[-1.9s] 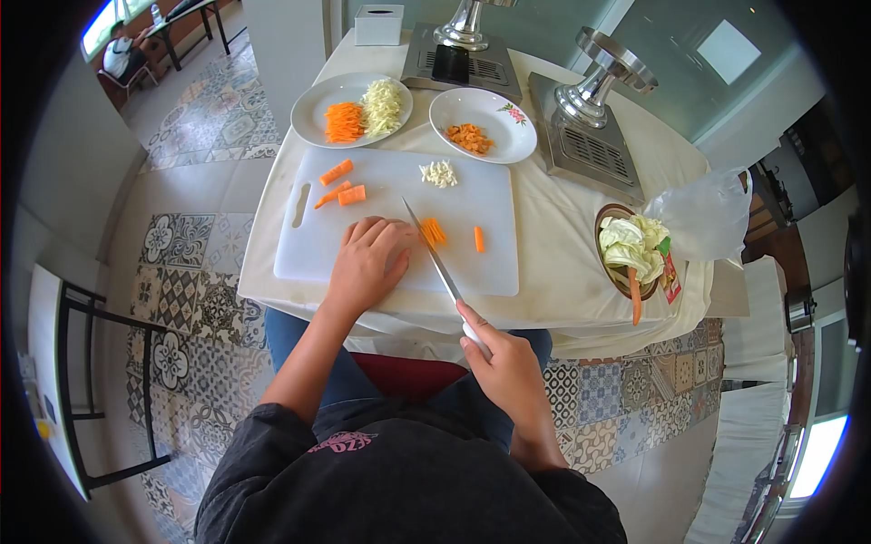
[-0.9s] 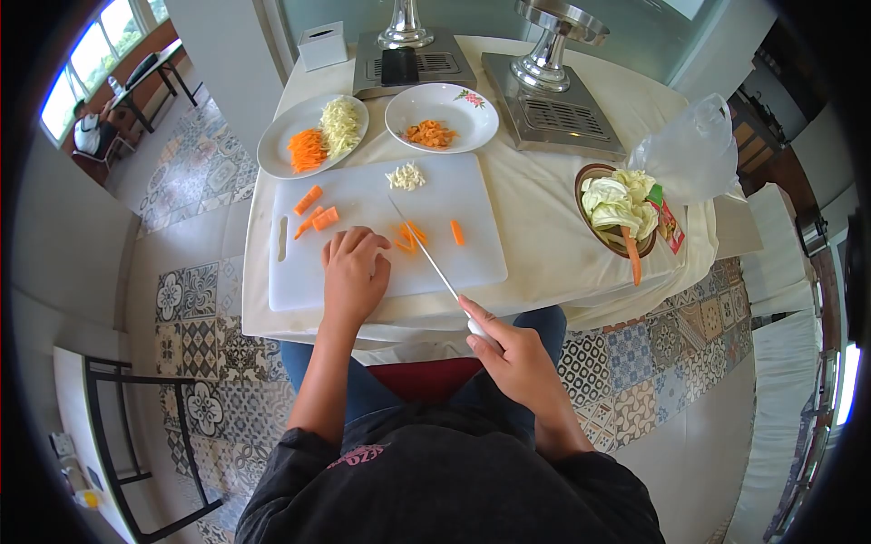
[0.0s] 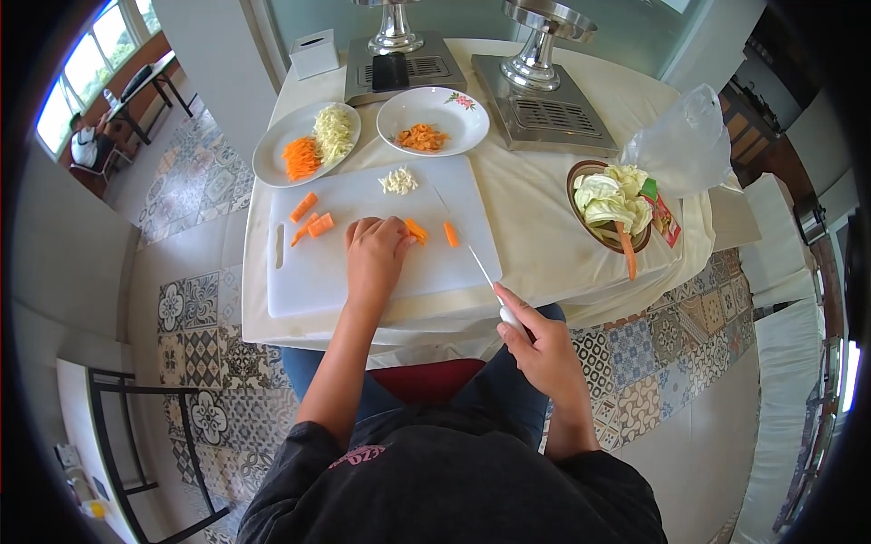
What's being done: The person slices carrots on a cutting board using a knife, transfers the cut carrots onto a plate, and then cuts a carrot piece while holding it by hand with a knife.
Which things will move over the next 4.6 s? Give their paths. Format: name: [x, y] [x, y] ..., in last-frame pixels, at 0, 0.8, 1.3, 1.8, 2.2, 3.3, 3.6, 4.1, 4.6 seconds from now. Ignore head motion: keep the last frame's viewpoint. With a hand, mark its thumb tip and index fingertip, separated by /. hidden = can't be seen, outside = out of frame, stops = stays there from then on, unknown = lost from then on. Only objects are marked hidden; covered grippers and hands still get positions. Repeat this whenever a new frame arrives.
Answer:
white-handled knife: [483, 272] [491, 279] [449, 281] [420, 293] [404, 292] [400, 290] [405, 298] [391, 283] [401, 279]
small carrot block: [450, 234] [460, 242] [367, 249] [369, 259] stops
left hand: [409, 239]/[401, 232] [449, 246]/[454, 242] [368, 256]/[365, 246] [366, 270]/[363, 249] [371, 266]/[364, 251] [371, 267]/[369, 251] [373, 266]/[369, 250] [367, 266]/[365, 251] [367, 265]/[361, 249]
right hand: [501, 330]/[500, 287] [502, 320]/[500, 282] [471, 332]/[467, 290] [440, 333]/[432, 297] [429, 337]/[420, 299] [423, 342]/[418, 300] [432, 352]/[425, 306] [416, 341]/[408, 298] [427, 332]/[417, 290]

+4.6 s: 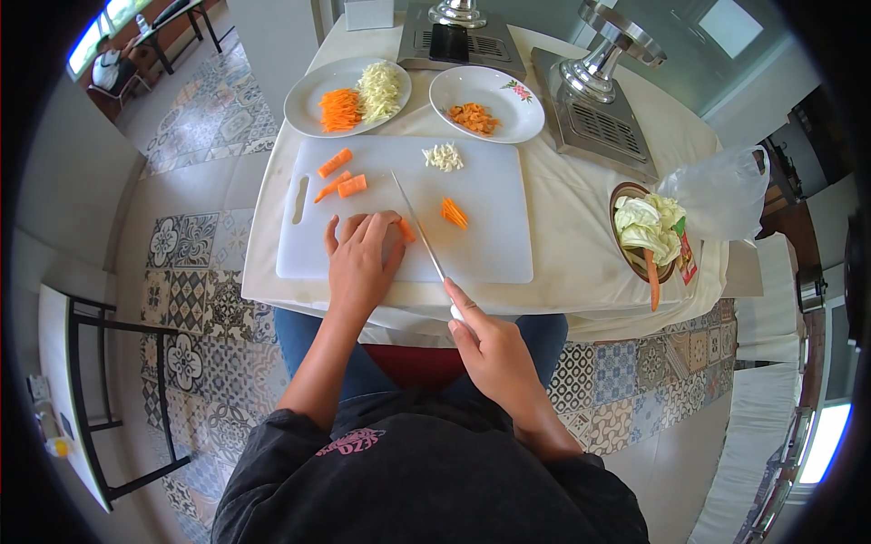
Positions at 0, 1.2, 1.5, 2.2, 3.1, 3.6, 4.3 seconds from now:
left hand: [397, 240]/[395, 221] [397, 242]/[410, 206] [397, 240]/[411, 204] [396, 235]/[406, 207] [386, 232]/[408, 192] [394, 230]/[416, 195] [390, 229]/[416, 196]
right hand: [454, 325]/[452, 279] [445, 328]/[446, 280] [446, 326]/[445, 280] [434, 328]/[436, 284] [444, 329]/[444, 280] [437, 325]/[439, 278] [435, 328]/[439, 279]

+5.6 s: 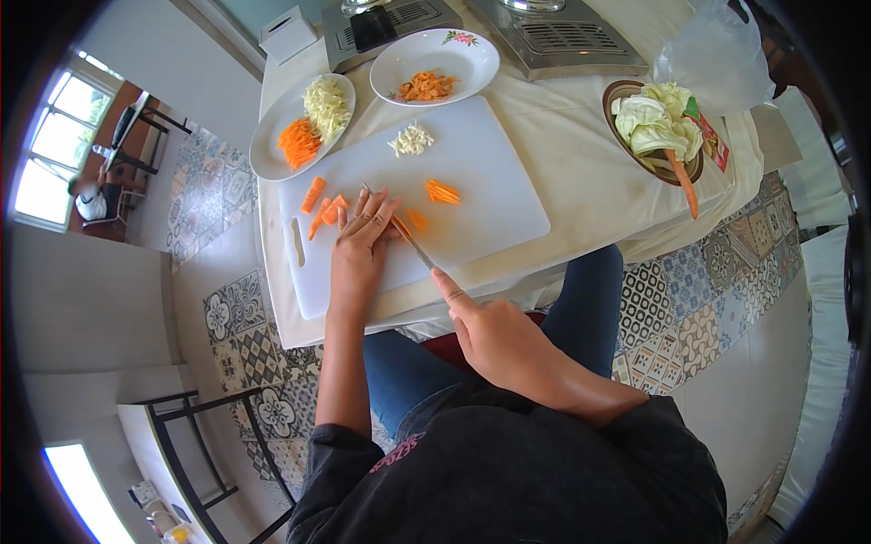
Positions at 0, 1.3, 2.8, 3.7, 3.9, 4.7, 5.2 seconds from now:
white-handled knife: [421, 253] [426, 255] [427, 252] [429, 255] [426, 255] [434, 254] [449, 270]
left hand: [385, 230]/[395, 198] [388, 235]/[388, 191] [390, 235]/[392, 196] [392, 230]/[395, 196] [390, 233]/[392, 200] [396, 239]/[380, 194] [396, 240]/[373, 200]
right hand: [455, 319]/[443, 271] [467, 312]/[448, 268] [470, 309]/[449, 267] [470, 314]/[452, 268] [472, 317]/[452, 272] [477, 312]/[457, 269] [501, 339]/[481, 290]

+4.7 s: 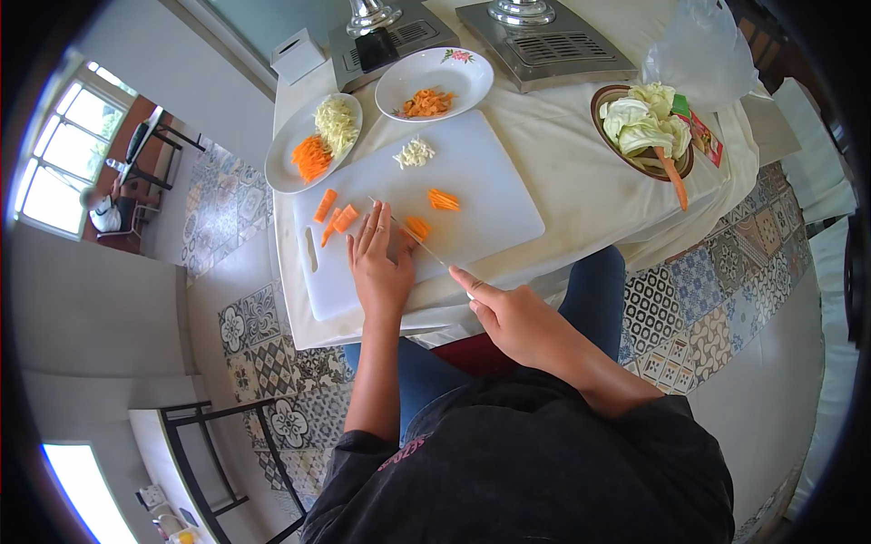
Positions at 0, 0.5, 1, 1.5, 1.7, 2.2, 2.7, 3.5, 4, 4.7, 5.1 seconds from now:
white-handled knife: [434, 254] [448, 268] [464, 279] [437, 260] [450, 262] [451, 261] [453, 258] [442, 258] [443, 256] [439, 258] [445, 254]
left hand: [401, 244]/[386, 203] [402, 245]/[380, 208] [403, 241]/[384, 216] [400, 246]/[381, 221] [403, 244]/[391, 225] [404, 245]/[411, 232] [407, 243]/[391, 229] [408, 241]/[382, 203] [403, 241]/[384, 213] [411, 242]/[405, 236] [408, 239]/[401, 232]
right hand: [475, 307]/[456, 268] [498, 332]/[479, 287] [517, 341]/[495, 300] [484, 314]/[462, 277] [503, 318]/[478, 280] [506, 318]/[480, 281] [505, 316]/[481, 275] [480, 317]/[465, 272] [482, 314]/[466, 270] [477, 315]/[462, 270] [486, 311]/[469, 268]

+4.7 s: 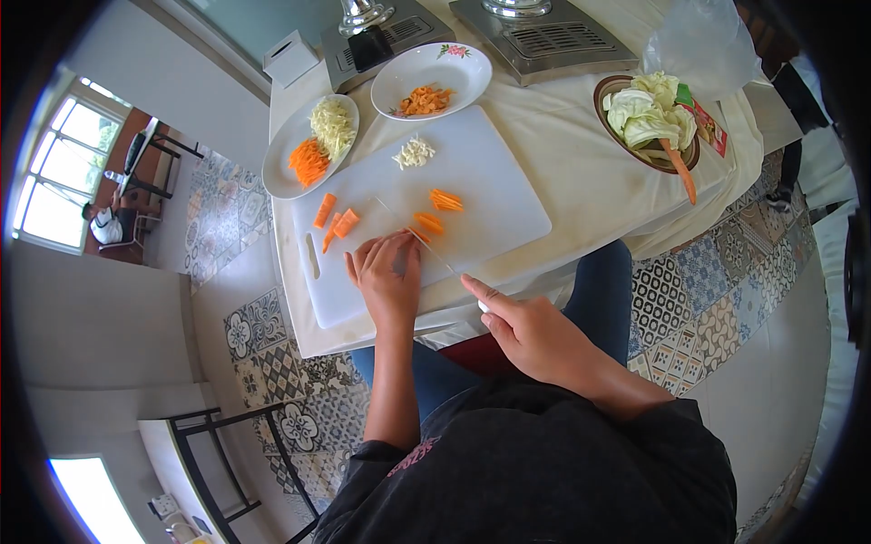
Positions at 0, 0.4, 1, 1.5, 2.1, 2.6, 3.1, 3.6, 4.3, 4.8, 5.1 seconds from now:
white-handled knife: [444, 262] [450, 258] [443, 258] [451, 256] [449, 258] [446, 253] [446, 255] [447, 257] [497, 258] [494, 265] [501, 263]
small carrot block: [416, 237] [415, 236] [415, 233] [417, 232] [417, 231] [417, 229] [417, 229] [418, 228] [418, 227] [398, 242] [399, 243]
right hand: [485, 320]/[468, 274] [494, 315]/[476, 271] [493, 317]/[471, 272] [500, 314]/[478, 272] [496, 311]/[475, 274] [494, 308]/[471, 268] [491, 309]/[471, 269] [491, 311]/[471, 272] [529, 297]/[512, 255] [527, 308]/[510, 265] [534, 305]/[517, 262]

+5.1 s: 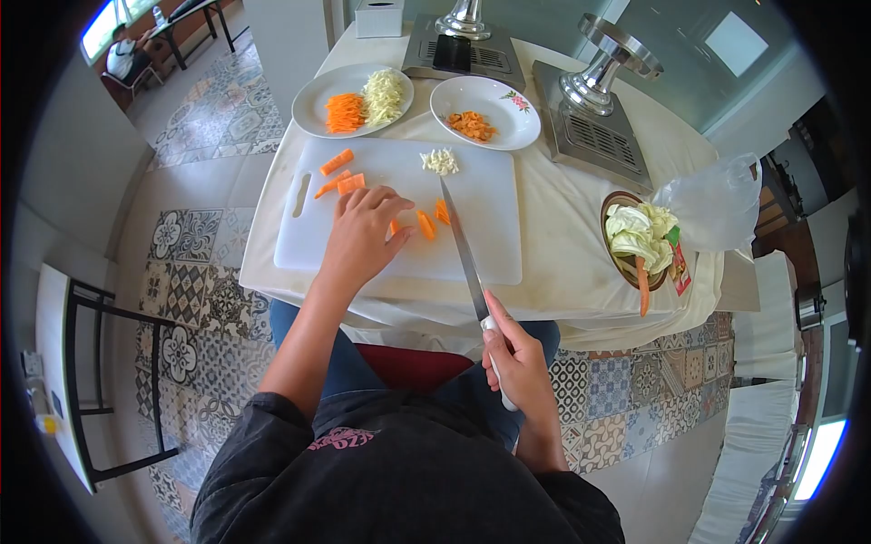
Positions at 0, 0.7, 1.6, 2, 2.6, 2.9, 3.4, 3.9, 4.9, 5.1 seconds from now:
white-handled knife: [475, 288] [475, 285] [456, 273] [444, 254] [464, 279] [479, 295] [483, 283] [468, 286] [472, 287] [461, 285]
left hand: [408, 234]/[408, 209] [402, 235]/[403, 221] [413, 245]/[420, 227] [414, 246]/[419, 229] [413, 246]/[419, 225] [413, 246]/[422, 224] [421, 249]/[435, 226] [399, 239]/[407, 228] [397, 233]/[395, 231] [405, 235]/[402, 232]
right hand: [486, 335]/[488, 294] [489, 337]/[489, 296] [481, 336]/[477, 294] [460, 313]/[460, 271] [493, 345]/[487, 301] [514, 367]/[506, 325] [509, 352]/[505, 307] [498, 357]/[492, 315] [497, 357]/[495, 313] [486, 352]/[484, 309]

